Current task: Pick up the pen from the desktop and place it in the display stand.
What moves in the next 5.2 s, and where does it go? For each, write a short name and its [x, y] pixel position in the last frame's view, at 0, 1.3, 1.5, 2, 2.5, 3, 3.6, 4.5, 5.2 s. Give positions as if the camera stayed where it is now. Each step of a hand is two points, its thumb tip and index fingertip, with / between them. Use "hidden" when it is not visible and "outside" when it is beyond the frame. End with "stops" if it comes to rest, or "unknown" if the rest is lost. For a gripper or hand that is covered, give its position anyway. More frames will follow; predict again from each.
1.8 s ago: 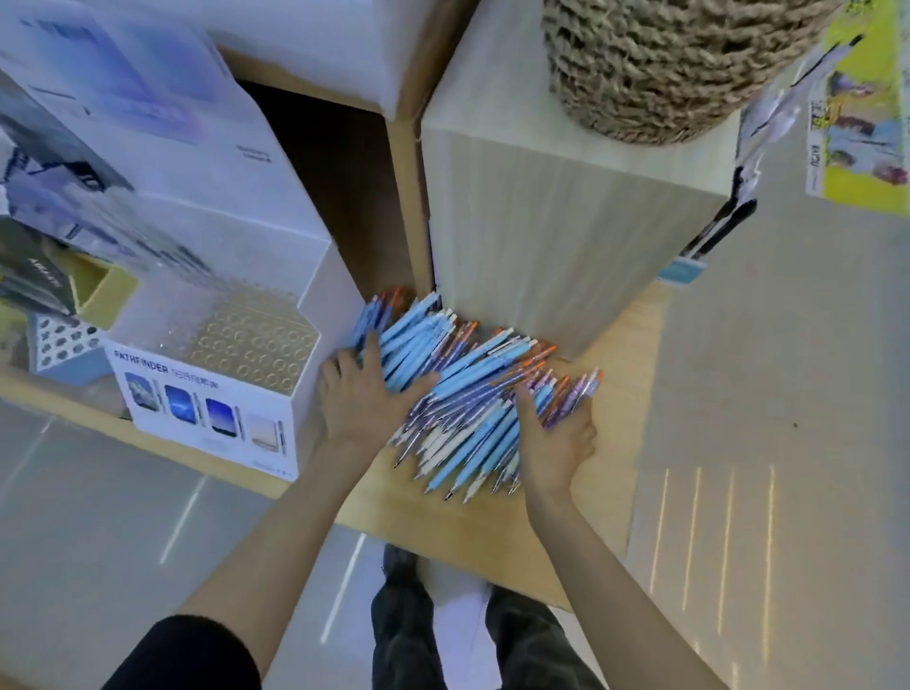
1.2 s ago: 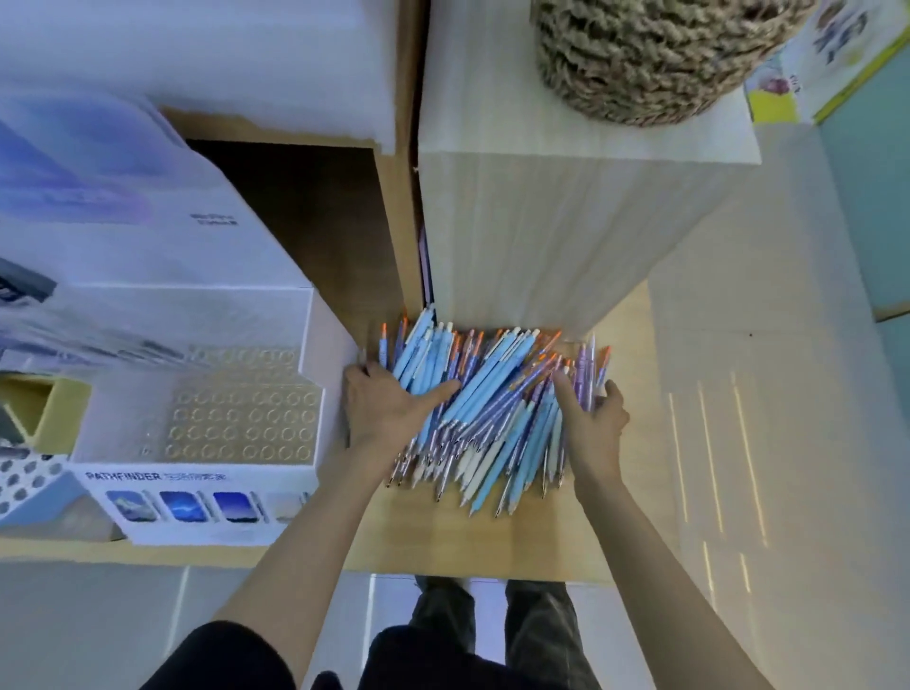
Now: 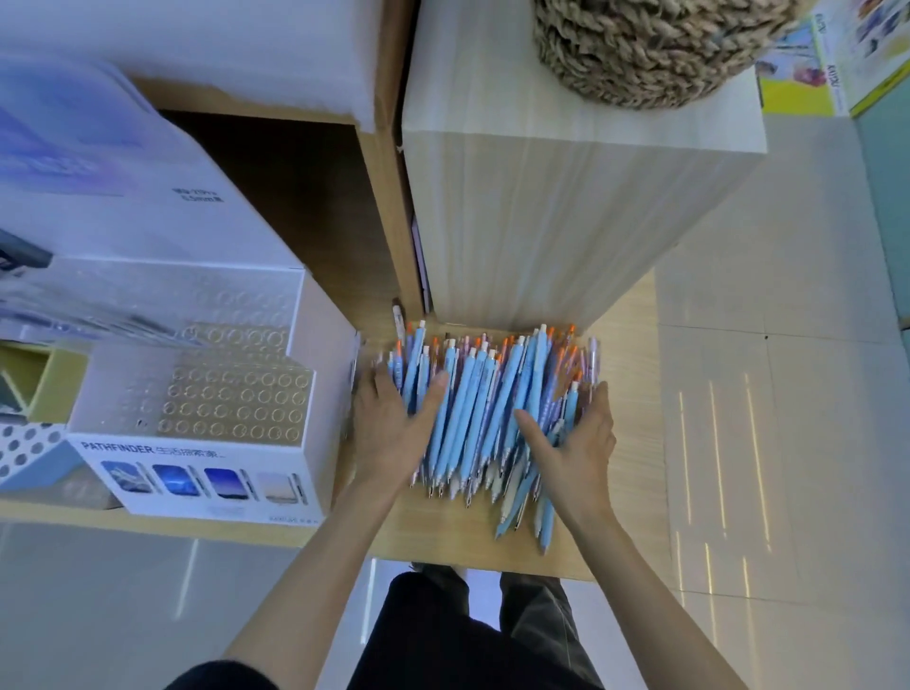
pile of pens: [486, 415] [497, 417] [497, 415] [462, 418] [488, 422] [472, 417] stops
small bunch of purple pens: [586, 367] [601, 398] [608, 397] [499, 367] [478, 380] [459, 376] stops
white pen: [400, 322] [400, 322] [400, 322] [400, 322] [400, 322] [400, 322] [396, 343] [390, 374] hidden
left hand: [445, 373]/[390, 352] [458, 353]/[451, 337] [438, 370]/[439, 358] [395, 374]/[395, 345] [450, 374]/[408, 333] [467, 376]/[431, 329] [387, 316]/[386, 292] [386, 326]/[378, 303] [451, 370]/[389, 332]
right hand: [519, 411]/[599, 377] [581, 423]/[595, 420] [591, 414]/[596, 417] [490, 395]/[511, 338] [620, 394]/[638, 373] [486, 367]/[532, 324] [542, 365]/[562, 326] [584, 410]/[596, 383] [531, 381]/[570, 366]

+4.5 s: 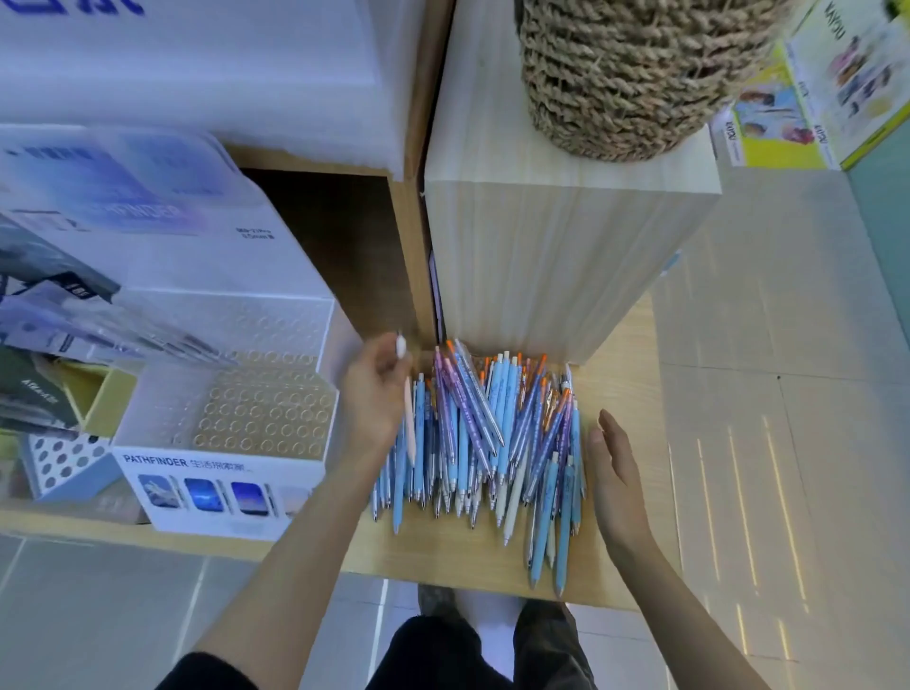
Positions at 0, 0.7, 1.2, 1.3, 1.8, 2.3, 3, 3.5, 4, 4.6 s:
pile of pens: [486, 438] [484, 439] [488, 442] [492, 444] [508, 446] [501, 440] [483, 442] stops
bunch of mostly blue pens: hidden hidden hidden hidden hidden [454, 394] [436, 401] [436, 411] [441, 440] [407, 522]
light blue pen: hidden hidden hidden hidden hidden hidden [594, 452] [626, 423] [593, 434] [500, 449]
left hand: [404, 351]/[397, 332] [463, 391]/[406, 359] [469, 398]/[412, 359] [481, 394]/[423, 366] [523, 397]/[446, 384] [479, 402]/[426, 375] [454, 400]/[448, 401] [456, 410]/[450, 405] [460, 430]/[458, 423] [439, 461]/[440, 468]
right hand: [590, 431]/[602, 408] [539, 404]/[576, 392] [544, 408]/[566, 392] [554, 405]/[568, 399] [555, 419]/[565, 395] [560, 413]/[588, 392] [595, 447]/[596, 455] [614, 432]/[609, 435] [567, 428]/[566, 439] [463, 428]/[458, 445]

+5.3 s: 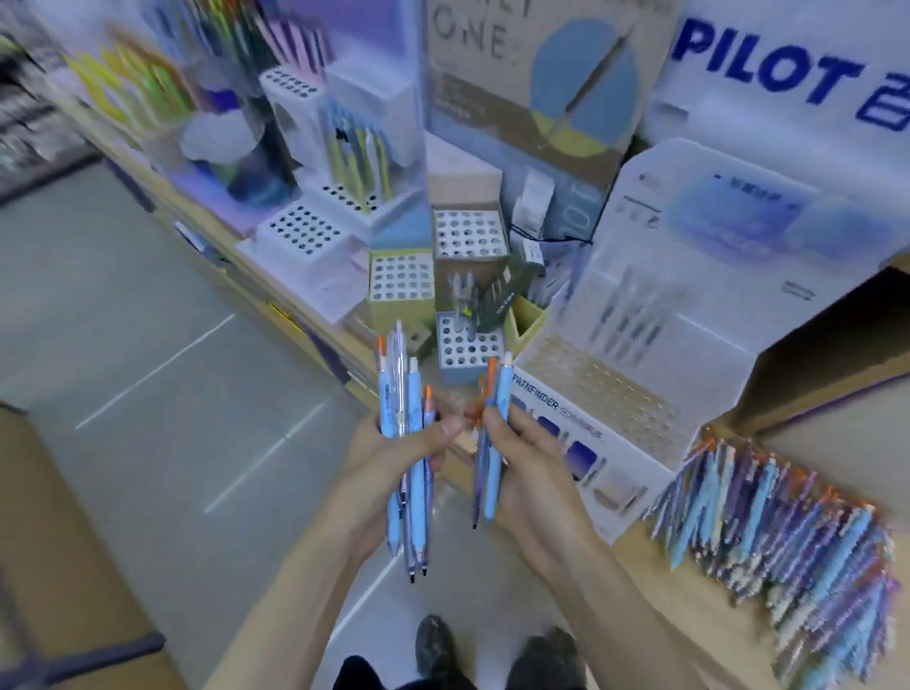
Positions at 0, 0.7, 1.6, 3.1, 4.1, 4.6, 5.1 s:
bunch of mostly blue pens: [405, 452] [268, 242] [187, 160] [119, 73] stops
light blue pen: [498, 434] [337, 241] [255, 174] [199, 70] [209, 90] [215, 85] [222, 94]
purple pen with orange top: [483, 444] [297, 214] [195, 140] [149, 31] [167, 59] [168, 63] [176, 76]
left hand: [475, 433]/[443, 417] [320, 231]/[310, 229] [208, 151]/[229, 165] [142, 57]/[145, 71] [143, 54]/[147, 70] [142, 52]/[148, 68] [134, 42]/[160, 76]
right hand: [482, 408]/[456, 409] [329, 217]/[314, 228] [243, 146]/[247, 170] [197, 70]/[180, 65] [204, 82]/[208, 82] [211, 78]/[215, 77] [215, 90]/[216, 104]

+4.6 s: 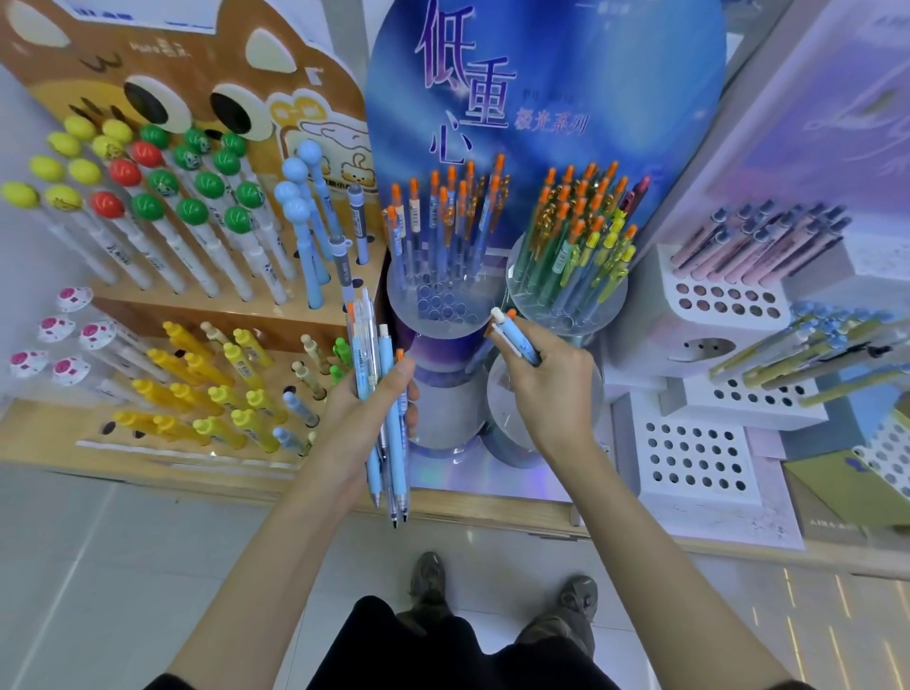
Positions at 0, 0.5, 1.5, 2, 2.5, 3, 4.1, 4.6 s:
bunch of mostly blue pens: [380, 405] [379, 411] [397, 426] [370, 411] [367, 417] [365, 421] [378, 410] [366, 410]
light blue pen: [516, 339] [500, 339] [488, 384] [526, 333] [524, 341] [486, 339] [443, 376] [481, 415]
purple pen with orange top: hidden hidden [434, 426] [472, 345] [475, 357] [461, 363] [459, 351] [459, 351]
light blue pen: hidden hidden hidden hidden hidden hidden [393, 410] [439, 405]
left hand: [414, 360]/[408, 375] [404, 354]/[414, 371] [437, 387]/[434, 367] [392, 380]/[394, 368] [393, 382]/[398, 365] [393, 375]/[398, 369] [408, 344]/[422, 369] [408, 357]/[403, 370]
right hand: [500, 330]/[495, 322] [483, 337]/[490, 356] [441, 368]/[438, 382] [497, 323]/[495, 343] [500, 336]/[486, 353] [472, 332]/[464, 361] [393, 404]/[407, 405] [430, 398]/[445, 404]

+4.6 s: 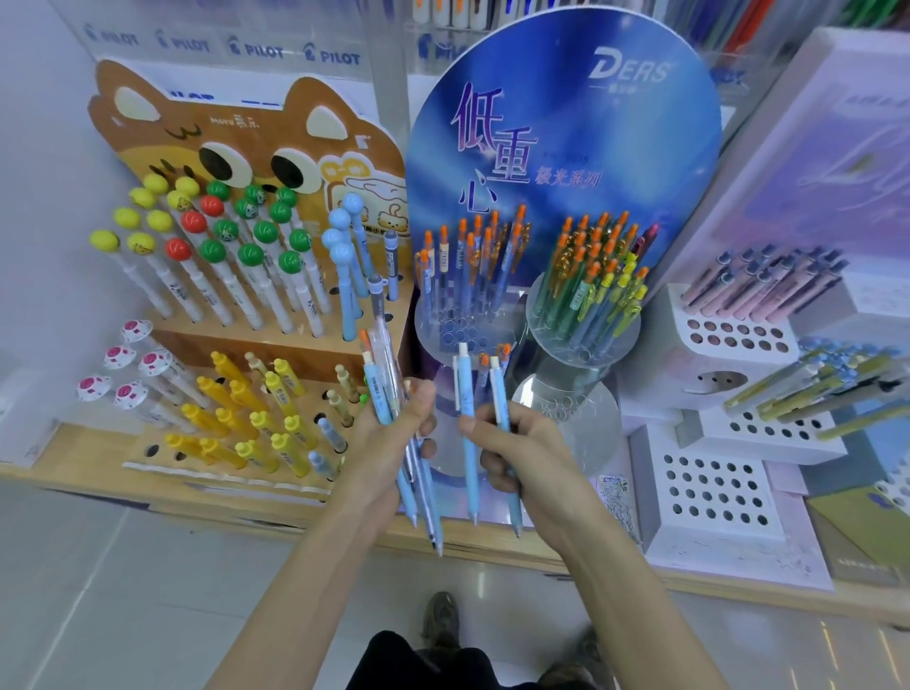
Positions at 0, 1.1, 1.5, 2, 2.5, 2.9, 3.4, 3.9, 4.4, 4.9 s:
bunch of mostly blue pens: [400, 434] [635, 493] [704, 503] [774, 507] [644, 517] [623, 508] [620, 485] [626, 480] [615, 481] [642, 474]
light blue pen: [505, 441] [813, 488] [894, 498] outside [815, 432] [774, 420] [714, 441] [785, 462] [727, 441] [712, 436]
light blue pen: [468, 430] [741, 476] [814, 491] [904, 473] [767, 452] [726, 443] [697, 448] stops
left hand: [439, 385]/[434, 397] [695, 503]/[671, 480] [781, 520]/[738, 494] [866, 516]/[795, 499] [682, 491]/[667, 493] [659, 472]/[647, 477] [655, 451]/[645, 455] [664, 447]/[655, 454] [654, 453]/[642, 452] [671, 448]/[672, 442]
right hand: [457, 424]/[471, 430] [766, 446]/[771, 462] [833, 455]/[850, 475] outside [783, 431]/[796, 443] [747, 421]/[755, 432] [694, 447]/[709, 461] [773, 435]/[785, 463] [723, 422]/[743, 446] [712, 438]/[721, 456]

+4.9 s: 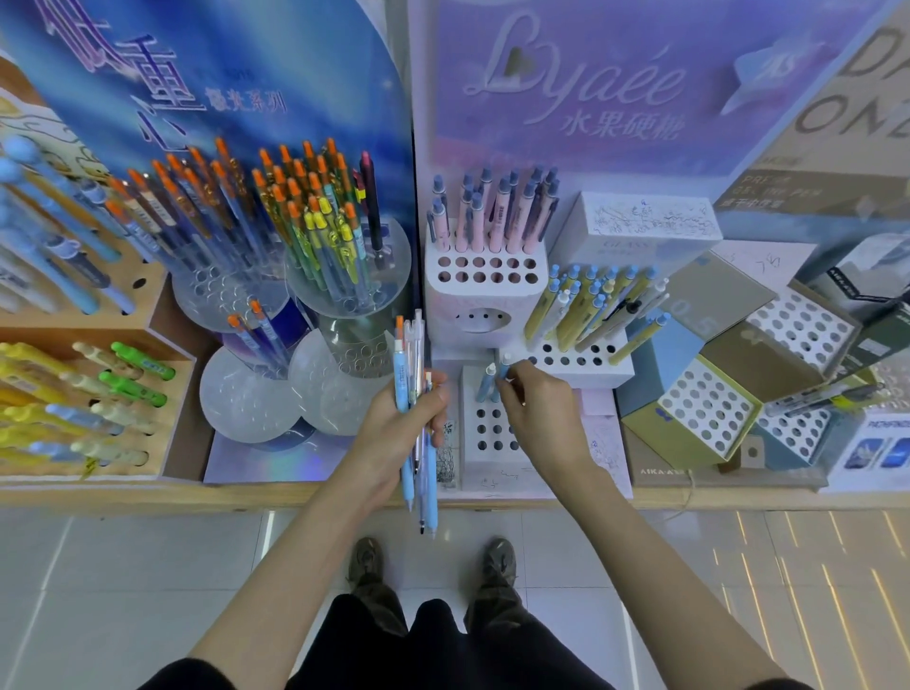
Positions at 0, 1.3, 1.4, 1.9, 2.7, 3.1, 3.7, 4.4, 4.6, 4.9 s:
bunch of mostly blue pens: [415, 420] [343, 444] [336, 448] [494, 439] [596, 402] [585, 411] [533, 437] [454, 453] [439, 449] [459, 404]
clear silver pen: [419, 391] [434, 384] [464, 403] [638, 437] [743, 363] [732, 347] [725, 353] stops
light blue pen: hidden hidden hidden [493, 440] [616, 439] [621, 425] [589, 445] [550, 373] [539, 378] [542, 371]
left hand: [445, 391]/[447, 384] [362, 387]/[374, 397] [354, 388]/[369, 399] [517, 346]/[525, 406] [630, 365]/[611, 396] [628, 365]/[601, 382] [569, 386]/[561, 392] [461, 397]/[470, 399] [453, 393]/[457, 400] [494, 385]/[492, 372]
right hand: [502, 375]/[509, 392] [441, 326]/[444, 342] [443, 327]/[445, 353] [682, 363]/[642, 370] [739, 346]/[735, 377] [720, 353]/[729, 369] [579, 438]/[576, 436] [554, 381]/[544, 382] [547, 367]/[549, 385] [549, 363]/[552, 383]

